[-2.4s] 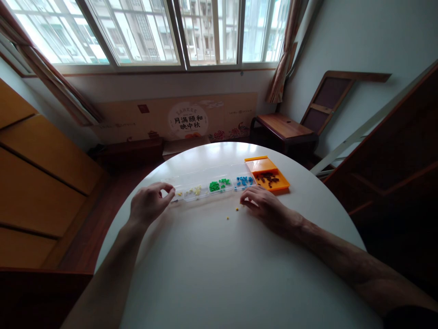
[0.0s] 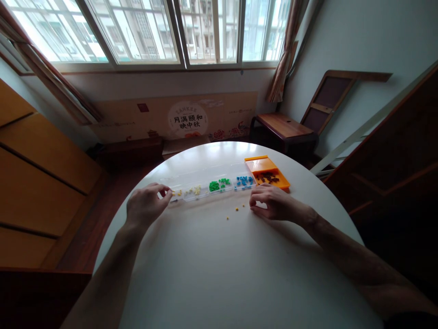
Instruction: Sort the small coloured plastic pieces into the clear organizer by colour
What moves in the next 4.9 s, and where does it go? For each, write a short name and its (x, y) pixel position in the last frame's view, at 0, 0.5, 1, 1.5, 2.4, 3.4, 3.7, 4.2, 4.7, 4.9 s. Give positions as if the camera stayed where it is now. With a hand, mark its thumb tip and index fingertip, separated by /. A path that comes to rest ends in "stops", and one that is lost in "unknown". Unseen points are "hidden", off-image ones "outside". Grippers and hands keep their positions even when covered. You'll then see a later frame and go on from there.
small yellow piece: (244, 206) (244, 206) (244, 206) (244, 206) (244, 206) (244, 206) (244, 206) (242, 204) (236, 212) (235, 212)
left hand: (169, 191)/(168, 193) (235, 217)/(237, 218) (235, 218)/(236, 219) (184, 190)/(184, 190) (173, 189)/(173, 190) (225, 209)/(226, 209) (179, 187)/(179, 188) (173, 189)/(173, 190) (234, 217)/(236, 216) (235, 216)/(237, 218)
right hand: (253, 206)/(254, 210) (239, 214)/(237, 213) (237, 217)/(237, 215) (252, 204)/(250, 200) (252, 203)/(251, 205) (240, 212)/(237, 210) (246, 204)/(244, 204) (244, 202)/(244, 206) (239, 213)/(237, 213) (239, 215)/(237, 214)

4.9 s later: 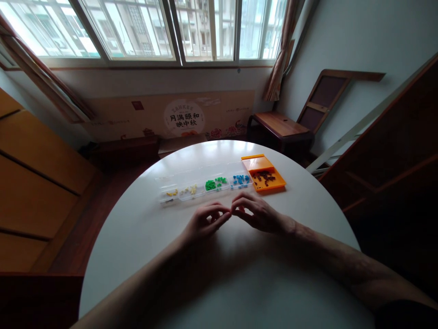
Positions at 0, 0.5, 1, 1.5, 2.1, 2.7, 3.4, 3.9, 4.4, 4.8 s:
small yellow piece: (233, 208) (233, 208) (233, 208) (231, 206) (229, 214) (168, 180) (168, 187) hidden hidden hidden
small yellow piece: (231, 212) (216, 198) (171, 187) hidden hidden hidden hidden hidden hidden hidden
left hand: (231, 216)/(233, 217) (215, 201)/(215, 200) (170, 188)/(170, 188) (216, 208)/(219, 206) (231, 216)/(229, 217) (168, 183)/(167, 180) (168, 188)/(167, 186) (170, 191)/(171, 188) (184, 193)/(186, 191) (225, 213)/(225, 214)
right hand: (234, 215)/(233, 213) (235, 212)/(232, 206) (235, 209)/(236, 211) (233, 208)/(233, 208) (231, 218)/(231, 213) (231, 219)/(226, 219) (231, 222)/(227, 222) (231, 221)/(228, 221) (229, 223)/(227, 223) (230, 214)/(230, 216)

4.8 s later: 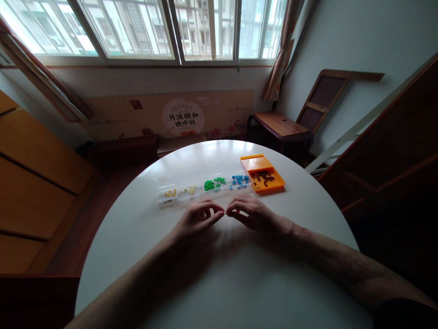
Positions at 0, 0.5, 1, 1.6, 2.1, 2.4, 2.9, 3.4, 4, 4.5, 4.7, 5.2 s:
small yellow piece: (226, 214) (226, 216) (211, 202) hidden hidden hidden hidden hidden hidden hidden hidden hidden
left hand: (223, 214)/(223, 214) (226, 218)/(225, 220) (209, 204)/(210, 206) (162, 187)/(163, 186) (177, 189)/(179, 185) (219, 224)/(222, 205) (219, 246)/(229, 204) (219, 254)/(228, 204) unknown
right hand: (229, 215)/(228, 217) (228, 219)/(230, 219) (227, 225)/(233, 222) (230, 224)/(235, 222) (229, 222)/(233, 220) (230, 217)/(226, 206) (233, 234)/(220, 200) (233, 239)/(220, 199) (232, 239)/(220, 199) (232, 238)/(220, 199) (231, 233)/(219, 202) (238, 206)/(237, 204)

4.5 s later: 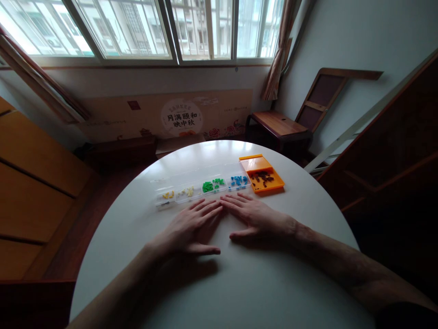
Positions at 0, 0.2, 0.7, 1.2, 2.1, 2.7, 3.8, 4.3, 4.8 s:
orange plastic case: (261, 176) (261, 176) (261, 176) (262, 177) (274, 190) (278, 187) (269, 182) stops
left hand: (218, 255)/(230, 206) (219, 247)/(228, 206) (216, 235)/(217, 210) (213, 232)/(216, 206) (220, 237)/(224, 212) (218, 229)/(221, 208) stops
right hand: (231, 241)/(218, 202) (229, 237)/(217, 205) (236, 208)/(235, 206) (262, 165)/(269, 161) (295, 197)/(287, 189) (277, 200)/(287, 185) (241, 176)/(238, 168) (241, 193)/(239, 185) (239, 193)/(238, 188)

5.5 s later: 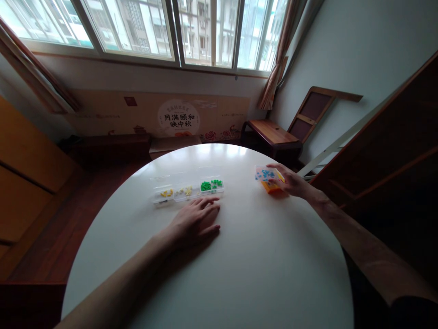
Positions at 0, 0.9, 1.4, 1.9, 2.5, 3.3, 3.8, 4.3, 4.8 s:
clear box of green pieces: (211, 186) (211, 186) (210, 187) (216, 200) (222, 200) (262, 189) (276, 182) stops
left hand: (218, 226)/(222, 208) (217, 226)/(221, 210) (207, 205)/(207, 185) (214, 211)/(217, 195) (215, 212)/(221, 200) (218, 221)/(224, 205) (218, 222)/(223, 207) (218, 217)/(222, 205) (188, 199)/(191, 199)
right hand: (270, 180)/(266, 167) (273, 175)/(269, 167) (219, 181)/(213, 167) (229, 210)/(220, 203) (229, 215)/(225, 209) (270, 198)/(268, 185) (286, 188)/(280, 180) (286, 186)/(281, 176) (244, 208)/(236, 203)

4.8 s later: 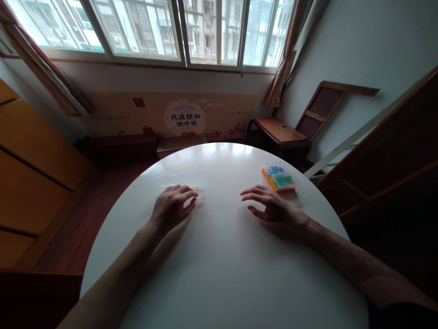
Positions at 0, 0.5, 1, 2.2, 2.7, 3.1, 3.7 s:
clear box of pale yellow pieces: (194, 194) (218, 201) (222, 201) (286, 175) stops
clear box of yellow pieces: (170, 195) (170, 195) (170, 195) (170, 195) (170, 195) (178, 194) (190, 193)
left hand: (194, 198)/(197, 198) (219, 211)/(226, 211) (217, 207)/(219, 196) (218, 211)/(220, 196) (218, 211)/(220, 196) (201, 198)/(197, 174) (193, 197)/(193, 189)
right hand: (250, 208)/(242, 203) (235, 198)/(231, 183) (232, 212)/(229, 208) (283, 177)/(290, 168) (277, 183)/(279, 169) (234, 217)/(227, 195) (234, 216)/(227, 197)

